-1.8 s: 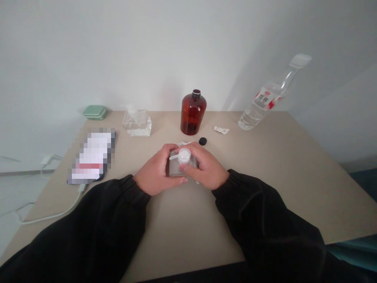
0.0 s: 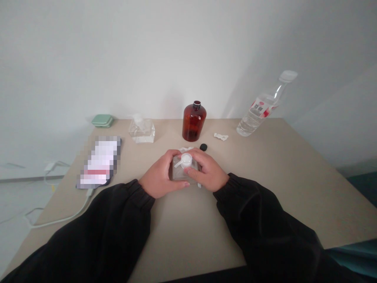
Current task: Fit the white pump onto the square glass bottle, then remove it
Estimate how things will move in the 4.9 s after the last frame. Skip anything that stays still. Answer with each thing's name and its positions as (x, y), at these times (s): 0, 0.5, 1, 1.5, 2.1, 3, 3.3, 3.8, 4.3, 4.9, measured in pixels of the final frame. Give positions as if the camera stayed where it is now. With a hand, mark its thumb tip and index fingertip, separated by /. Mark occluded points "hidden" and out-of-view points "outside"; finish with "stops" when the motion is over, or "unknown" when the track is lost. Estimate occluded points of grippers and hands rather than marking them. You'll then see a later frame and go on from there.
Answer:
right hand: (183, 169)/(179, 159) (182, 171)/(178, 159) (182, 173)/(178, 161) (183, 172)/(183, 159) (188, 167)/(183, 159) (190, 162)/(182, 159) stops

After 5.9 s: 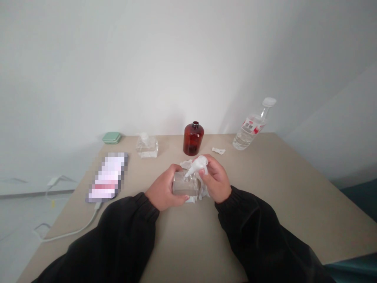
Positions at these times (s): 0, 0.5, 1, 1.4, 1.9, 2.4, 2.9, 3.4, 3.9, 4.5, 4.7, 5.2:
white pump dispenser head: (199, 164) (201, 163) (202, 163) (203, 164) (203, 162) (203, 162) (203, 162) (203, 162) (202, 159) (185, 169) stops
right hand: (198, 170)/(194, 164) (201, 170)/(196, 162) (201, 169)/(197, 162) (200, 170)/(198, 161) (201, 168)/(198, 161) (201, 167)/(198, 161) (202, 167)/(198, 162) (201, 167)/(198, 162) (201, 165)/(198, 166) (194, 172)/(191, 168) (190, 174)/(187, 165) (187, 173)/(186, 167)

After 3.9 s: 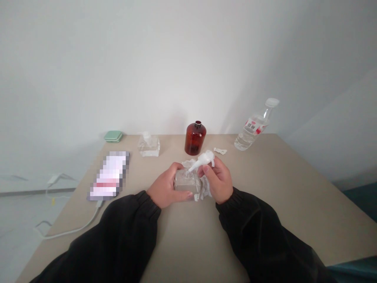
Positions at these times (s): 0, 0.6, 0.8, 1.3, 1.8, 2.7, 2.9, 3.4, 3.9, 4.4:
white pump dispenser head: (204, 159) (187, 169) (187, 168) (189, 167) (202, 161) (234, 144) (227, 145) (225, 156) hidden hidden
right hand: (203, 165)/(200, 165) (196, 171)/(193, 168) (192, 173)/(189, 165) (189, 172)/(188, 166) (203, 165)/(200, 156) (233, 147)/(230, 141) (225, 150)/(225, 141) (221, 154)/(218, 154) (221, 156)/(217, 153) (211, 157)/(204, 156)

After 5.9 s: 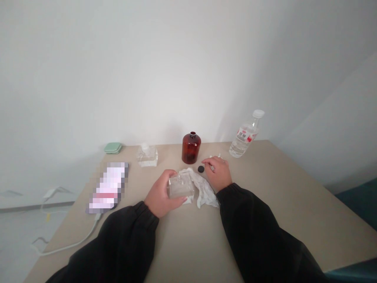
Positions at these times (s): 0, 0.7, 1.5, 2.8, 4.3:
right hand: (206, 163)/(201, 165) (205, 164)/(200, 164) (194, 176)/(190, 167) (184, 197)/(181, 168) (221, 170)/(209, 162)

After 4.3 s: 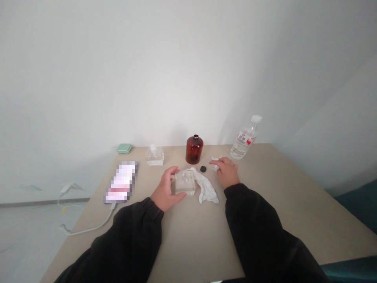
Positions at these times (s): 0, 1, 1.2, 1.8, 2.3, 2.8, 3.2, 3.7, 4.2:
square clear glass bottle: (184, 182) (185, 184) (185, 184) (185, 184) (185, 184) (186, 184) (185, 177) (179, 170) (180, 171)
left hand: (183, 193)/(177, 169) (173, 204)/(168, 182) (160, 211)/(160, 194) (154, 217)/(158, 203) (155, 217)/(160, 205) (156, 217)/(160, 205) (156, 217)/(160, 205) (133, 207)/(132, 192) (123, 204)/(117, 189)
right hand: (222, 170)/(210, 163) (221, 170)/(213, 167) (221, 171)/(213, 167) (219, 170)/(213, 162) (206, 169)/(202, 161) (185, 195)/(184, 165) (183, 187)/(181, 161) (177, 178)/(178, 157) (177, 177)/(180, 156)

